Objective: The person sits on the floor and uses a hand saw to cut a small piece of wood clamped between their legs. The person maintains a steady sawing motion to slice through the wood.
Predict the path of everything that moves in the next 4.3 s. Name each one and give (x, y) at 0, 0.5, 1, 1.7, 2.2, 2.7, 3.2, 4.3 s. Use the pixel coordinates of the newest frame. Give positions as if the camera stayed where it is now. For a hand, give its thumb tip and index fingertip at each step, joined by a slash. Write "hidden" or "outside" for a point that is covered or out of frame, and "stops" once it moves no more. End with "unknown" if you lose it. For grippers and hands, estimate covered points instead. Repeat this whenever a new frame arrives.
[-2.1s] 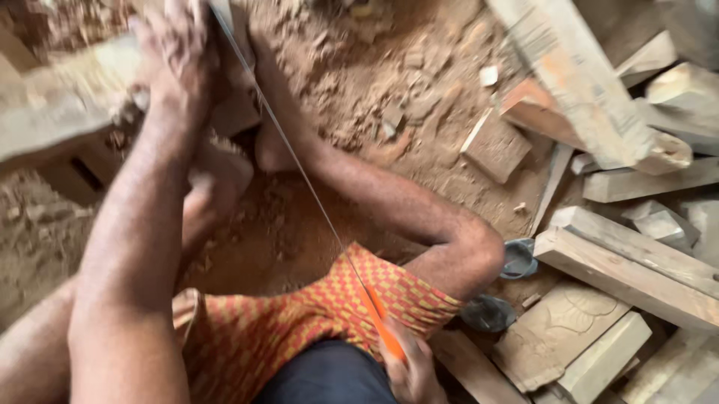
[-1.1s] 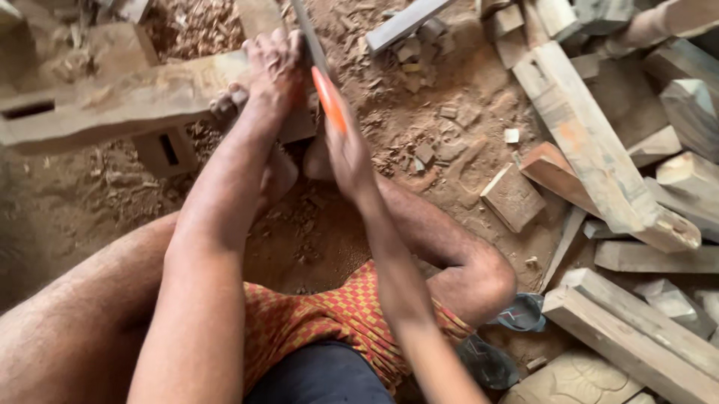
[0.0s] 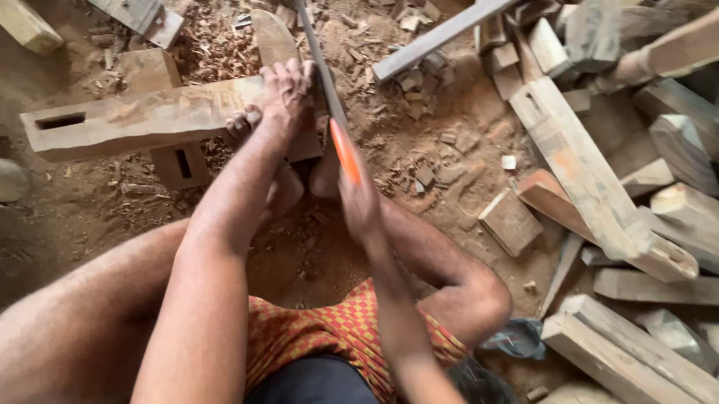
hand saw with orange handle: (327, 84) (351, 205) (339, 228) (338, 229) (337, 189) (314, 86) (320, 100) (343, 196)
wooden beam with mortise slot and wavy edge: (163, 116) (168, 118) (183, 120) (174, 122) (171, 122) (165, 116) (160, 121) (164, 123)
left hand: (309, 90)/(304, 61) (299, 98)/(295, 71) (289, 101)/(287, 72) (286, 111)/(288, 67) (287, 95)/(295, 58) (287, 99)/(286, 70) (289, 99)/(284, 75) (294, 105)/(292, 69)
right hand: (349, 178)/(350, 153) (378, 322)/(383, 294) (375, 377)/(380, 341) (377, 382)/(383, 353) (356, 303)/(360, 275) (325, 161)/(333, 134) (335, 188)/(344, 161) (371, 332)/(379, 303)

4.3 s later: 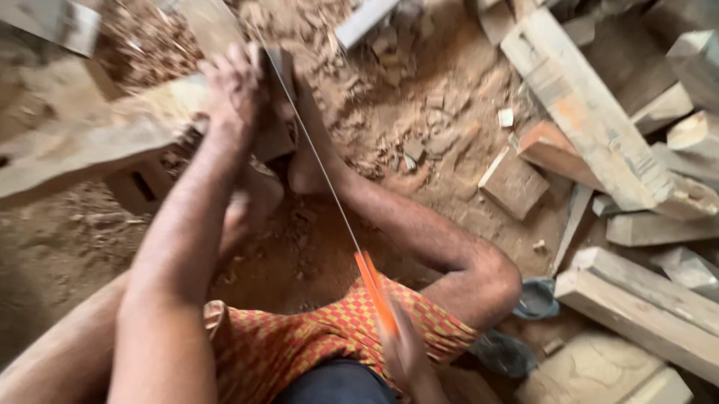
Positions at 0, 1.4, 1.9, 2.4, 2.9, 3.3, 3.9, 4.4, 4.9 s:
hand saw with orange handle: (328, 182) (268, 101) (312, 205) (320, 208) (265, 92) (288, 145) (303, 170) (324, 216) (295, 143)
wooden beam with mortise slot and wavy edge: (112, 135) (101, 135) (95, 138) (102, 135) (86, 130) (100, 134) (107, 135) (111, 132) (101, 135)
left hand: (256, 86)/(245, 44) (239, 78)/(225, 51) (227, 79)/(221, 57) (243, 97)/(232, 54) (232, 93)/(226, 50) (233, 84)/(225, 51) (236, 83)/(228, 54) (231, 78)/(226, 51) (246, 88)/(232, 45)
right hand: (379, 321)/(384, 289) (307, 212)/(318, 181) (368, 354)/(368, 317) (375, 344)/(374, 308) (305, 201)/(307, 171) (332, 274)/(334, 241) (357, 307)/(366, 276) (382, 360)/(384, 326) (333, 246)/(334, 213)

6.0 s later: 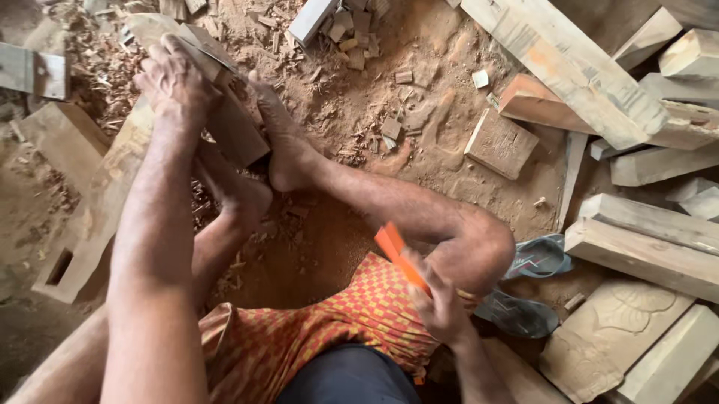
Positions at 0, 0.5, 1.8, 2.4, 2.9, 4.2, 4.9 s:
hand saw with orange handle: (326, 166) (330, 206) (349, 203) (330, 194) (194, 40) (223, 77) (273, 139)
wooden beam with mortise slot and wavy edge: (121, 171) (107, 166) (120, 161) (112, 167) (107, 161) (100, 174) (111, 170)
left hand: (216, 89)/(169, 45) (234, 95)/(207, 58) (237, 111)/(215, 63) (236, 103)/(215, 61) (245, 84)/(213, 52) (220, 107)/(206, 61) (238, 110)/(212, 66)
right hand: (406, 288)/(405, 257) (405, 332)/(399, 297) (423, 321)/(423, 294) (407, 318)/(400, 288) (255, 121)/(241, 91) (273, 155)/(269, 123) (322, 229)/(320, 198)

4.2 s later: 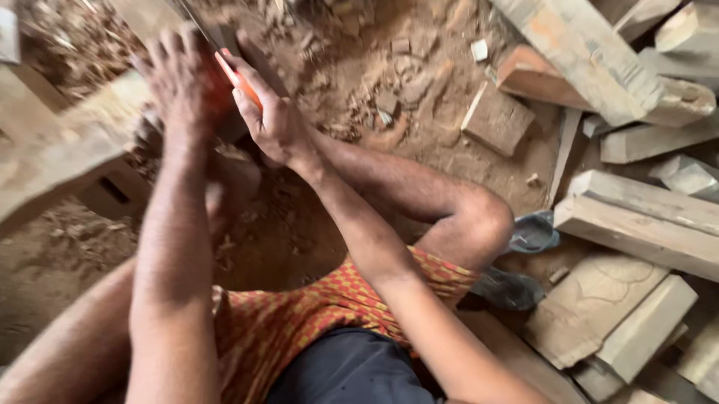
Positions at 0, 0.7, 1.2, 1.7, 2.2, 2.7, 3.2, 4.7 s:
hand saw with orange handle: (206, 37) (263, 108) (216, 38) (236, 76) (293, 156) (313, 192) (270, 121) (262, 101)
left hand: (200, 74)/(183, 20) (221, 77)/(191, 26) (233, 75)/(192, 19) (207, 80)/(187, 33) (206, 75)/(193, 34) (211, 82)/(192, 35) (219, 77)/(191, 27) (227, 84)/(197, 28)
right hand: (263, 127)/(257, 91) (317, 205)/(314, 172) (262, 112)/(254, 78) (299, 177)/(294, 150) (367, 272)/(362, 243) (380, 302)/(373, 269) (335, 223)/(330, 188) (337, 217)/(330, 188)

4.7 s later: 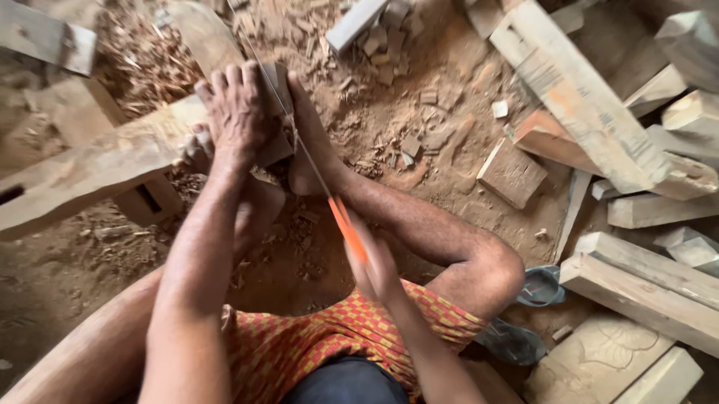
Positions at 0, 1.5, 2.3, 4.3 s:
hand saw with orange handle: (299, 137) (306, 107) (354, 208) (285, 122)
left hand: (264, 115)/(248, 64) (280, 97)/(259, 54) (270, 93)/(259, 60) (250, 110)/(238, 62)
right hand: (354, 253)/(350, 224) (350, 195)/(343, 179) (398, 322)/(398, 287) (331, 224)/(332, 196)

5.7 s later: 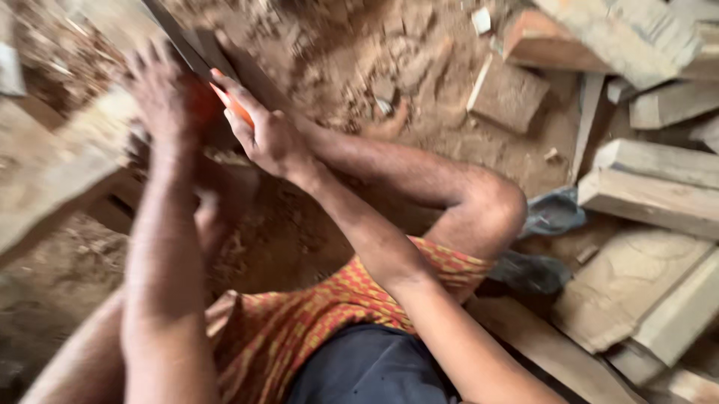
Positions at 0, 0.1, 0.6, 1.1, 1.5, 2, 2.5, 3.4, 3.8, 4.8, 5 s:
hand saw with orange handle: (187, 50) (223, 101) (185, 44) (213, 82) (309, 179) (277, 135) (164, 30) (279, 142) (316, 176) (231, 88) (312, 183)
wooden beam with mortise slot and wavy edge: (62, 168) (71, 163) (68, 162) (76, 159) (92, 150) (93, 137) (92, 137) (91, 152) (82, 159) (71, 157) (70, 162)
left hand: (198, 76)/(163, 33) (203, 81)/(163, 38) (201, 73)/(161, 28) (204, 77)/(172, 38) (225, 80)/(175, 34) (218, 71)/(178, 20) (218, 67)/(173, 19) (201, 58)/(184, 19) (210, 84)/(177, 37) (201, 71)/(171, 31) (188, 66)/(179, 32)
right hand: (254, 138)/(243, 103) (291, 174)/(274, 143) (261, 146)/(254, 112) (276, 155)/(262, 115) (299, 174)/(282, 148) (233, 112)/(209, 81) (252, 133)/(234, 93) (300, 181)/(285, 146) (397, 285)/(389, 253) (295, 177)/(289, 145) (384, 285)/(381, 251)

